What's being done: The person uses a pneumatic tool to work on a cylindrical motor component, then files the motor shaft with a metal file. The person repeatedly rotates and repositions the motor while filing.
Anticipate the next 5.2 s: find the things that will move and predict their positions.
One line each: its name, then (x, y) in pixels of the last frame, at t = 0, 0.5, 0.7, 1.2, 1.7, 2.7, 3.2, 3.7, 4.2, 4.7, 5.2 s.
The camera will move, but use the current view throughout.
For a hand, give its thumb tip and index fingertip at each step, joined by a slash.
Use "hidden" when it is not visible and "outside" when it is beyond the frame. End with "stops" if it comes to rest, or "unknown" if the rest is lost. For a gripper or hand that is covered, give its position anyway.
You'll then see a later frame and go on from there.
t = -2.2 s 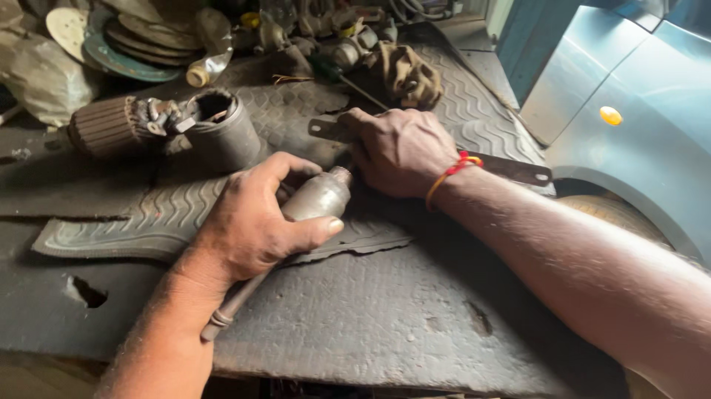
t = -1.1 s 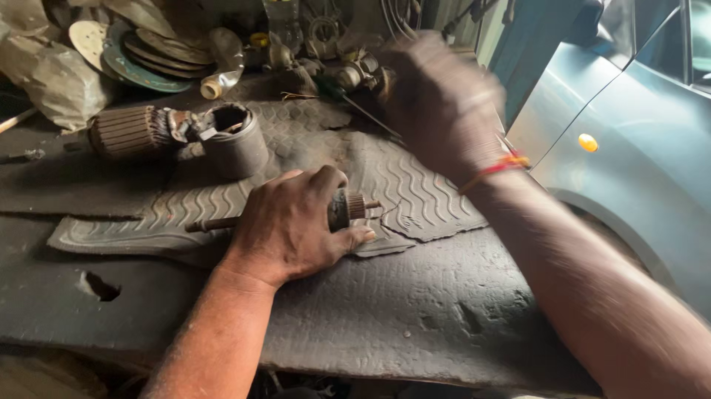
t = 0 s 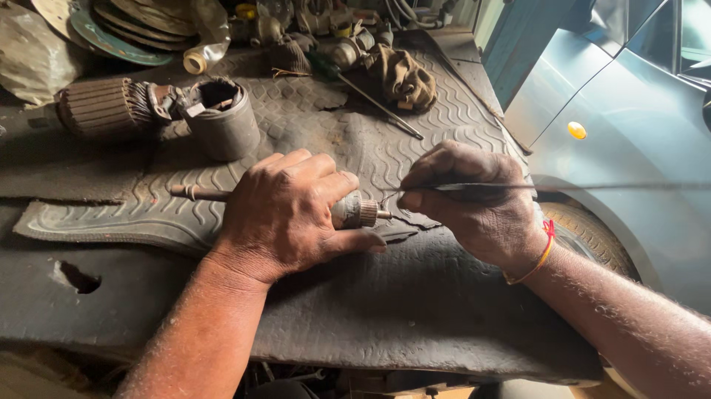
long dark hacksaw blade: (533, 187) (529, 181) (528, 183) (524, 190) (517, 197) (508, 205) (511, 210) (528, 198) (510, 211) (507, 207) (502, 209)
left hand: (388, 254)/(345, 193) (387, 247)/(345, 194) (390, 248)/(342, 191) (390, 249)/(335, 198) (389, 244)/(333, 196) (338, 169)/(321, 188) (336, 167)/(321, 187) (333, 165)/(322, 183) (330, 167)/(326, 173) stops
right hand: (408, 202)/(412, 187) (408, 209)/(405, 195) (404, 209)/(401, 197) (393, 205)/(391, 190) (391, 203)/(390, 187) (398, 209)/(397, 194) (398, 209)/(398, 195) (424, 201)/(426, 194) (405, 209)/(407, 195) (399, 207)/(397, 192) (394, 205)/(393, 192)

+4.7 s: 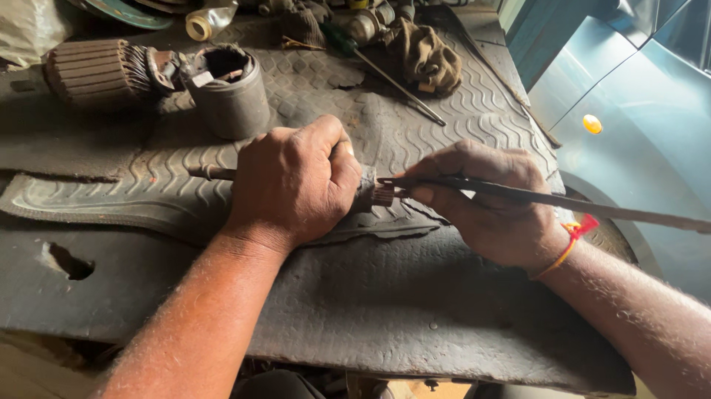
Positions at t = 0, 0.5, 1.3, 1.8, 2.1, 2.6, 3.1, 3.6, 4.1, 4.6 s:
long dark hacksaw blade: (535, 197) (531, 198) (536, 222) (555, 191) (551, 199) (549, 222) (547, 187) (548, 152) (540, 160) (565, 152)
left hand: (343, 145)/(338, 153) (344, 144)/(339, 155) (343, 148)/(338, 156) (338, 144)/(333, 154) (338, 143)/(333, 153) (337, 139)/(331, 155) (340, 139)/(333, 153) (339, 140)/(336, 150) (330, 139)/(332, 152) (330, 137)/(332, 151)
right hand: (416, 192)/(415, 176) (412, 190)/(412, 176) (410, 195)/(406, 181) (430, 188)/(429, 174) (419, 195)/(415, 179) (406, 193)/(404, 178) (403, 178)/(402, 163) (410, 171)/(407, 163) (409, 179)/(407, 175) (453, 142)/(440, 147)

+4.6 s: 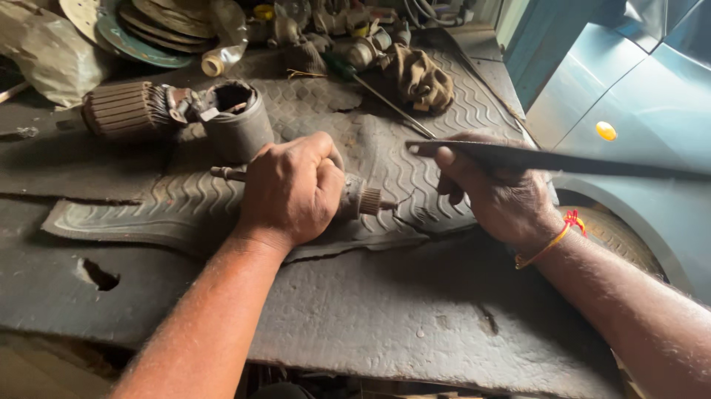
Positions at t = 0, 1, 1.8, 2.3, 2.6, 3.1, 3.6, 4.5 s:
long dark hacksaw blade: (553, 162) (549, 169) (526, 220) (523, 216) (525, 219) (520, 217) (526, 234) (522, 231)
right hand: (443, 157)/(433, 161) (429, 190)/(430, 188) (409, 208)/(409, 193) (397, 200)/(395, 187) (402, 203)/(401, 190) (396, 203)/(398, 195) (400, 207)/(406, 204) (405, 210)/(405, 202)

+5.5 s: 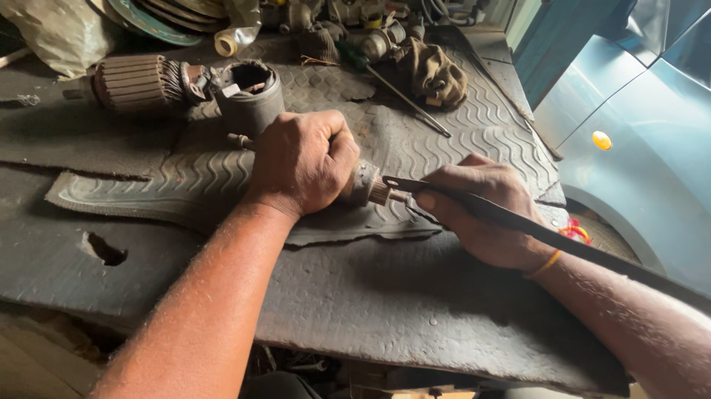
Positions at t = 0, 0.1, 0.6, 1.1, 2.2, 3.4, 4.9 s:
long dark hacksaw blade: (538, 232) (536, 228) (534, 218) (540, 213) (541, 213) (543, 216) (540, 231)

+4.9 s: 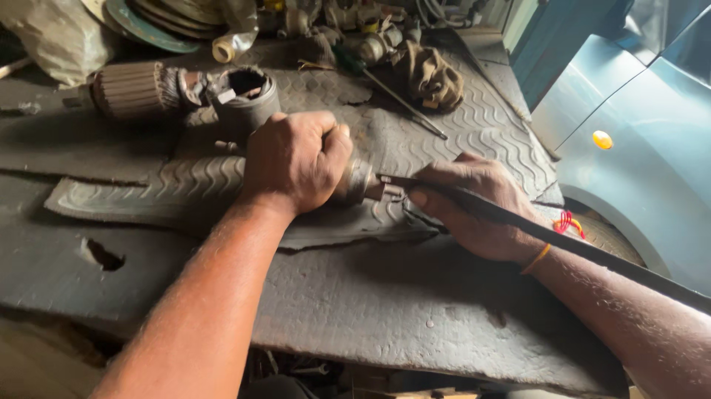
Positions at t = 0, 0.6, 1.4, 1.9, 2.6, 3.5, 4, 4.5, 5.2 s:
long dark hacksaw blade: (535, 231) (537, 214) (535, 216) (531, 216) (541, 212) (533, 216) (530, 237) (537, 241) (534, 227)
right hand: (412, 196)/(412, 189) (411, 189)/(416, 190) (413, 195)/(414, 188) (408, 190)/(409, 188) (413, 191)/(414, 188) (410, 196)/(410, 189) (409, 198)/(410, 190) (418, 203)/(427, 200) (413, 203)/(412, 192)

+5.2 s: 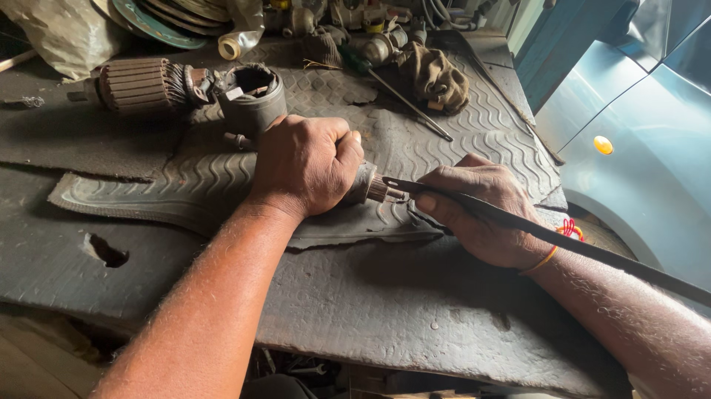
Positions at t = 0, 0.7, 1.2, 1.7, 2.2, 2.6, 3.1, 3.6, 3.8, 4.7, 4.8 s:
long dark hacksaw blade: (539, 232) (537, 238) (534, 239) (544, 215) (557, 219) (537, 225) (532, 226) (531, 232) (533, 234) (542, 249) (548, 239)
left hand: (357, 133)/(341, 154) (358, 131)/(341, 152) (357, 133)/(343, 153) (358, 134)/(346, 150) (354, 128)/(332, 157) (354, 127)/(336, 149) (355, 128)/(337, 151) (355, 125)/(334, 148) (353, 123)/(331, 151) stops
right hand: (417, 205)/(416, 194) (414, 198)/(419, 192) (412, 196)/(414, 188) (413, 184)/(416, 188) (432, 203)/(441, 206) (418, 201)/(430, 204) (413, 202)/(418, 200) (401, 199)/(409, 197) (408, 203)/(419, 203) (419, 212)/(433, 213) (427, 216)/(445, 219)

